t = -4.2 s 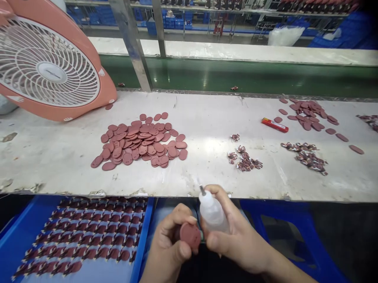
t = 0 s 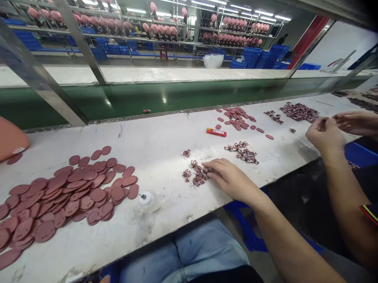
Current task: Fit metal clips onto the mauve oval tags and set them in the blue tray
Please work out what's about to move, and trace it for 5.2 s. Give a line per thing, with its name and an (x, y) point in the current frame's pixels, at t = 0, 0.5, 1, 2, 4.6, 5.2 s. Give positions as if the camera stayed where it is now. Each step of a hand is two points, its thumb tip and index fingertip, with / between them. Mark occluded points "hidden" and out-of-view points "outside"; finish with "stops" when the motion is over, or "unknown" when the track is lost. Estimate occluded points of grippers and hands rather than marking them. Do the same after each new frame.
small metal clip: (206, 170) (217, 182) (182, 259) outside outside outside
right hand: (206, 172)/(202, 166) (219, 183)/(216, 180) (185, 269)/(180, 257) outside outside outside

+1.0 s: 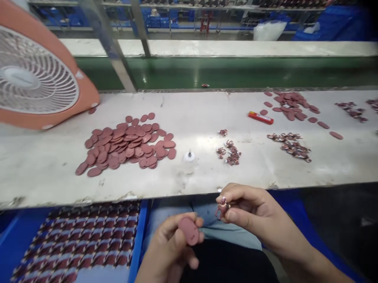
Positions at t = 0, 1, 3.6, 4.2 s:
mauve oval tag: (188, 231) (182, 245) (181, 250) (173, 239)
small metal clip: (222, 208) (187, 249) (185, 274) (171, 244)
left hand: (188, 223)/(195, 218) (175, 239)/(191, 246) (173, 257)/(189, 249) (160, 234)/(176, 240)
right hand: (224, 215)/(220, 206) (196, 252)/(186, 255) (193, 259)/(178, 272) (183, 247)/(166, 241)

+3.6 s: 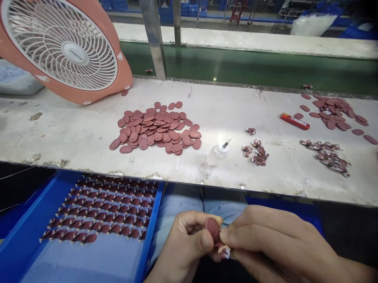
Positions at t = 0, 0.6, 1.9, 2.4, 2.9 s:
mauve oval tag: (213, 230) (200, 220) (85, 254) (100, 245) (91, 248)
small metal clip: (223, 250) (202, 223) (73, 259) (90, 248) hidden
left hand: (214, 232)/(222, 231) (191, 213)/(203, 221) (95, 243)/(93, 247) (98, 247)/(93, 247) (91, 231)/(87, 232)
right hand: (230, 239)/(218, 247) (217, 227)/(204, 218) unknown

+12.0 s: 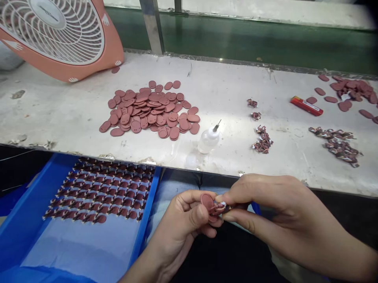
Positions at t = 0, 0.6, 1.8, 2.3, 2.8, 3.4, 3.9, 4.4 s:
mauve oval tag: (209, 205) (207, 204) (204, 236) (200, 237) (194, 214) (180, 201) stops
small metal clip: (219, 208) (216, 204) (210, 252) (204, 255) (201, 235) (181, 204) (179, 205) (183, 210)
left hand: (207, 206)/(213, 207) (207, 204)/(213, 207) (214, 261)/(203, 217) (205, 264)/(201, 221) (203, 235)/(195, 205) (164, 201)/(186, 202) (163, 201)/(185, 200) (166, 203)/(191, 190)

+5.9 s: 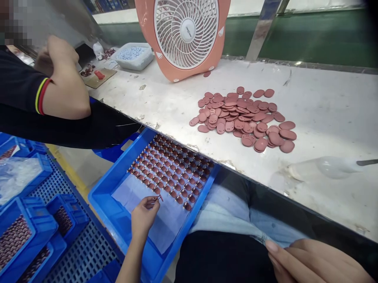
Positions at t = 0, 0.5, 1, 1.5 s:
clear glue bottle with needle tip: (322, 168) (322, 168) (322, 168) (313, 171)
mauve oval tag: (155, 200) (162, 196) (163, 195) hidden
small metal clip: (149, 203) (156, 197) (158, 192) hidden
left hand: (157, 198)/(155, 196) (161, 197)/(158, 195) (163, 189)/(161, 188) (255, 173)/(257, 147)

